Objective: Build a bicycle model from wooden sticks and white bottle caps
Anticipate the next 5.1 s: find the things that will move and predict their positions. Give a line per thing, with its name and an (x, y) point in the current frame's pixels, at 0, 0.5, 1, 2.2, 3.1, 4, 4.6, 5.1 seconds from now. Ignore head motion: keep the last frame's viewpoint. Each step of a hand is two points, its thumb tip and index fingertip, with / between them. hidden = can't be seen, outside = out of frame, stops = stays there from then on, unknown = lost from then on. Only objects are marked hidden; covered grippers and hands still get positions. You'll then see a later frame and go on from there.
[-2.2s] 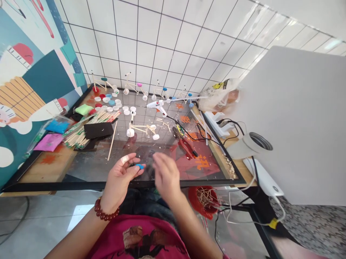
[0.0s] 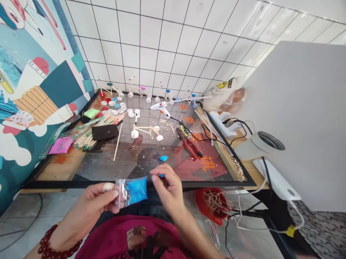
small zip bag of blue clay: (132, 191) (135, 179) (139, 176) (134, 184) (140, 185) (138, 186) (140, 184) (141, 185)
tiny bit of blue clay: (162, 176) (149, 189) hidden (144, 182) (145, 179) hidden hidden hidden
left hand: (122, 191)/(120, 203) (139, 188)/(138, 195) (135, 187)/(136, 193) (141, 184)/(142, 170) (140, 179)/(141, 176) (151, 189)/(151, 184) (150, 192)/(152, 184) (143, 176)/(144, 182)
right hand: (153, 177)/(149, 177) (131, 203)/(137, 192) (150, 184)/(145, 188) (149, 181)/(141, 180) (147, 182)/(148, 175) (153, 188)/(146, 188) (149, 183)/(155, 172) (146, 182)/(150, 179)

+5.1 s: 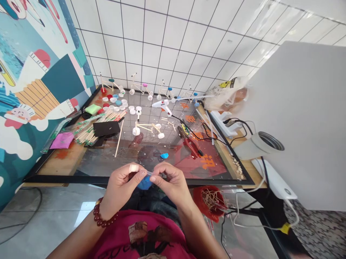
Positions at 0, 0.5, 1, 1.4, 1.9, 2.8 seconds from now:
lump of blue clay: (164, 155) (164, 155) (164, 155) (164, 156) (163, 156) (134, 91)
small zip bag of blue clay: (145, 181) (146, 176) (146, 165) (79, 126) (79, 122) (81, 108)
left hand: (145, 173)/(147, 178) (147, 170)/(147, 174) (147, 158)/(146, 165) (72, 114)/(73, 115) (88, 108)/(91, 100) (138, 78)/(135, 62)
right hand: (149, 178)/(152, 176) (149, 171)/(152, 176) (150, 160)/(148, 164) (153, 149)/(154, 150) (169, 154)/(168, 153) (138, 125)/(137, 110)

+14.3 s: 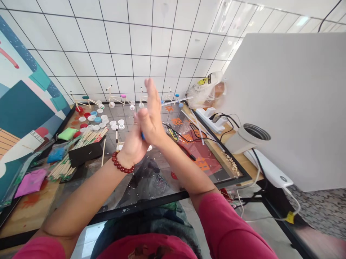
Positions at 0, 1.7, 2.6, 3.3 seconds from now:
lump of blue clay: (143, 136) hidden (138, 112) (142, 113)
left hand: (139, 110)/(156, 105) (123, 104)/(142, 103) (128, 100)/(135, 108) (140, 110)/(138, 116)
right hand: (122, 115)/(138, 79) (120, 126)/(130, 90) (137, 117)/(133, 110) (139, 116)/(136, 113)

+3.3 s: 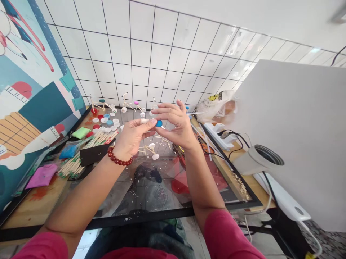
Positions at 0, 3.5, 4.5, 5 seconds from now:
lump of blue clay: (159, 123) (135, 124) (153, 119) (155, 121)
left hand: (159, 120)/(155, 125) (134, 114)/(133, 110) (152, 122)/(150, 114) (154, 125)/(153, 118)
right hand: (155, 125)/(153, 122) (120, 172)/(116, 147) (151, 124)/(150, 113) (152, 126)/(151, 118)

